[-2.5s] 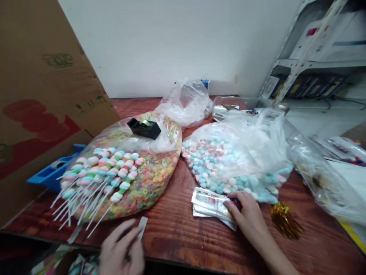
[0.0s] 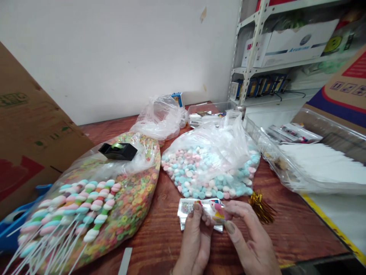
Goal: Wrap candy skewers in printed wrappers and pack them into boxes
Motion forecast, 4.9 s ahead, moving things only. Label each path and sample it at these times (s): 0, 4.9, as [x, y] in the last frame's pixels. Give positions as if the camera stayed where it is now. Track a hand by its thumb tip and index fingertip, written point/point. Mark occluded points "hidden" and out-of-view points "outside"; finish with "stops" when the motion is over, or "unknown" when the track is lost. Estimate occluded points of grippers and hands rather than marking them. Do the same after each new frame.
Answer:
clear printed wrapper: [207, 210] [185, 207]
left hand: [199, 205]/[200, 209] [192, 200]/[191, 196]

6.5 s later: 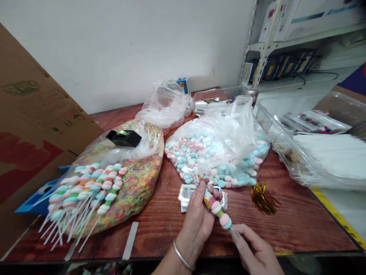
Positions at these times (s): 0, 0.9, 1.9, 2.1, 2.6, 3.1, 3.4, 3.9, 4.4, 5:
clear printed wrapper: [202, 188] [203, 188] [211, 195] [209, 196] [214, 186] [216, 188] [224, 193] [214, 183] [230, 184] [234, 186]
pastel marshmallow skewer: [216, 206] [215, 206] [212, 197] [209, 196] [215, 186] [217, 189] [224, 194] [214, 183] [230, 184] [234, 186]
left hand: [204, 182]/[207, 180] [201, 181]/[210, 187] [215, 187]/[218, 193] [215, 189]/[218, 196] [225, 199]/[234, 202] [230, 202]/[233, 202] [237, 214]/[240, 213] [227, 196]/[222, 195] [226, 194]/[223, 190] [221, 194]/[225, 194]
right hand: [232, 236]/[230, 240] [236, 234]/[236, 245] [228, 225]/[225, 231] [227, 228]/[225, 235] [229, 212]/[224, 210] [233, 207]/[230, 218] [239, 217]/[231, 226] [279, 195]/[273, 195] [282, 194]/[277, 197] [281, 202]/[276, 202]

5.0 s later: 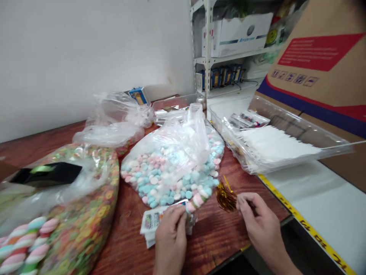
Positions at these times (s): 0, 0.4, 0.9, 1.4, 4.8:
gold twist tie: [232, 195] [197, 219] [191, 217] [191, 217] hidden
clear printed wrapper: [157, 218] [157, 218] [157, 218] [157, 218] [161, 229]
right hand: [238, 202]/[234, 203] [203, 224]/[201, 228] [199, 219]/[196, 212] [195, 220]/[196, 230] [177, 217]/[177, 215]

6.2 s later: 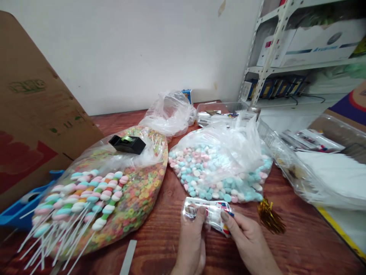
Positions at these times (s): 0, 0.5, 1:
clear printed wrapper: [207, 212] [204, 211] [201, 217]
left hand: [206, 207]/[202, 207] [196, 204]/[198, 215] [201, 209]/[199, 213]
right hand: [222, 217]/[224, 233] [226, 229]/[220, 215] [220, 223]/[215, 227]

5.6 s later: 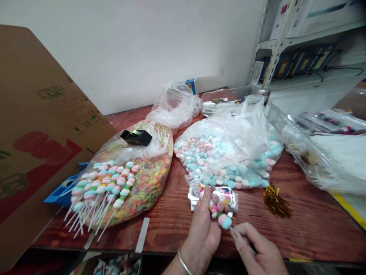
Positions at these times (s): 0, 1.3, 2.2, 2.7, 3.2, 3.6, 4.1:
clear printed wrapper: [204, 196] [210, 197] [212, 196] [215, 187] [225, 187] [230, 188] [208, 188]
pastel marshmallow skewer: [216, 209] [216, 205] [213, 197] [215, 187] [226, 187] [231, 189] [208, 188]
left hand: [208, 186]/[214, 191] [216, 192]/[221, 198] [216, 191]/[224, 193] [225, 197]/[236, 198] [237, 208]/[242, 206] [242, 211]/[244, 213] [217, 203]/[215, 201]
right hand: [235, 234]/[233, 243] [235, 234]/[233, 240] [237, 229]/[234, 236] [235, 215]/[232, 224] [238, 207]/[238, 222] [242, 215]/[234, 227] [262, 209]/[262, 209]

